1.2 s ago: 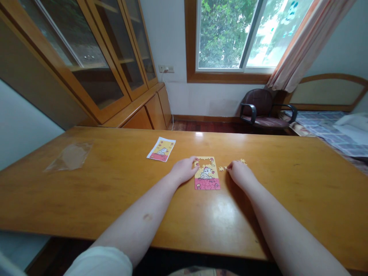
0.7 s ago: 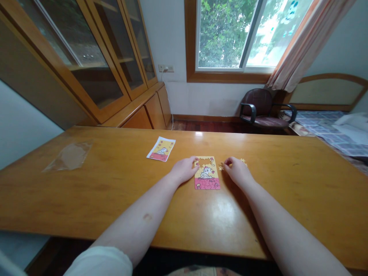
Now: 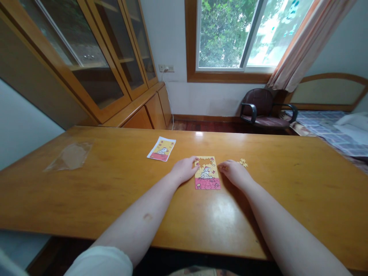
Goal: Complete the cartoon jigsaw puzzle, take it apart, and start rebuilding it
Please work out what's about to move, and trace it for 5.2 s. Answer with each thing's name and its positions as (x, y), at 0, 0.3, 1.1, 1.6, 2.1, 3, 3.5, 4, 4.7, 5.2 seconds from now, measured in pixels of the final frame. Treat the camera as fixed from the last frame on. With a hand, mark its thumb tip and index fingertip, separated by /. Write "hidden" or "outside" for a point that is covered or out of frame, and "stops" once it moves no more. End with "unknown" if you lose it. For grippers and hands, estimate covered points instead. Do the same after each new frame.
yellow jigsaw piece: (219, 167) (218, 168) (215, 167) (213, 166) (211, 166) (207, 164) (202, 165) stops
right hand: (222, 169)/(218, 169) (220, 169)/(217, 168) (217, 168)/(215, 166) (216, 170)/(212, 168) (215, 168)/(212, 168) (212, 167)/(210, 171) (207, 170)/(203, 167) (205, 173)/(201, 166) (204, 172)/(201, 166) (211, 164)/(209, 167)

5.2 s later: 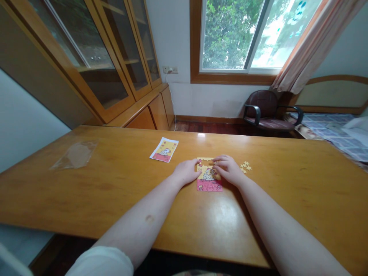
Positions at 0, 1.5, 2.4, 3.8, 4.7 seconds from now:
right hand: (214, 167)/(211, 169) (206, 176)/(203, 166) (207, 174)/(205, 165) (206, 175)/(204, 168) (205, 174)/(205, 160)

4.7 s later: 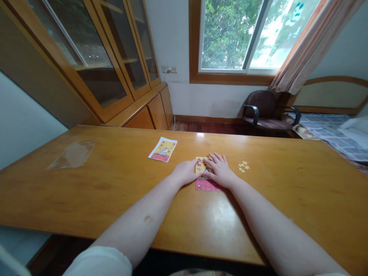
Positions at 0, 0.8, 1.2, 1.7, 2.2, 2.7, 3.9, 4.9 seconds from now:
yellow jigsaw piece: hidden hidden hidden hidden (225, 161) (224, 160) (222, 161) (217, 159)
right hand: (203, 173)/(204, 160) (202, 174)/(202, 161) (202, 173)/(203, 160) (222, 160)/(236, 155) (227, 155)/(226, 151) (225, 160)/(225, 161) (222, 160)/(223, 162) (219, 160)/(216, 160)

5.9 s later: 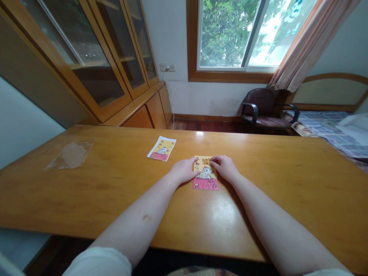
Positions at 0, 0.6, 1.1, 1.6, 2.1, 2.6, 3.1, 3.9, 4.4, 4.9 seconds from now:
right hand: (212, 162)/(210, 162) (211, 162)/(209, 161) (216, 159)/(210, 159) (210, 162)/(208, 159) (209, 160)/(207, 158) (213, 161)/(210, 160) (212, 161)/(209, 161) (230, 156)/(225, 154) (227, 161)/(229, 163) (225, 163)/(224, 163)

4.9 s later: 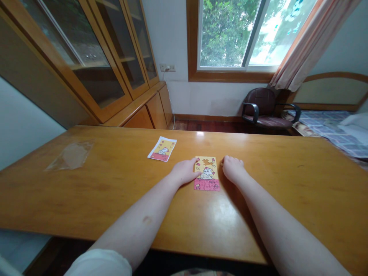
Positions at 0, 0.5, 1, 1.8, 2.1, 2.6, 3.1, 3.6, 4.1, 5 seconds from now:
yellow jigsaw piece: (222, 163) (221, 163) (219, 167) (214, 168) (212, 166) (212, 164) stops
right hand: (226, 163)/(225, 164) (224, 163)/(224, 164) (220, 167)/(222, 166) (215, 167)/(218, 171) (213, 167)/(214, 173) (214, 164)/(217, 171) (212, 165)/(212, 167) (212, 166)/(210, 165) (213, 165)/(211, 165) (216, 164)/(212, 165)

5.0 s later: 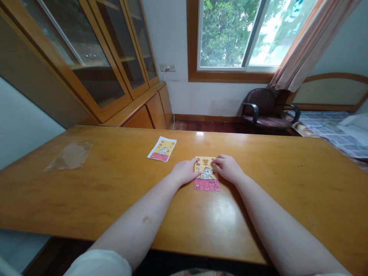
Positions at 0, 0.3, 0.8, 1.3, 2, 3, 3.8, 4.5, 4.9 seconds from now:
yellow jigsaw piece: hidden hidden (225, 159) (213, 162) (215, 163) (208, 164) (206, 164) stops
right hand: (216, 164)/(212, 165) (215, 165)/(211, 165) (227, 160)/(226, 162) (213, 164)/(212, 162) (218, 164)/(214, 166) (211, 166)/(208, 167) (208, 168)/(205, 165) (206, 167)/(205, 160) (206, 165)/(204, 162)

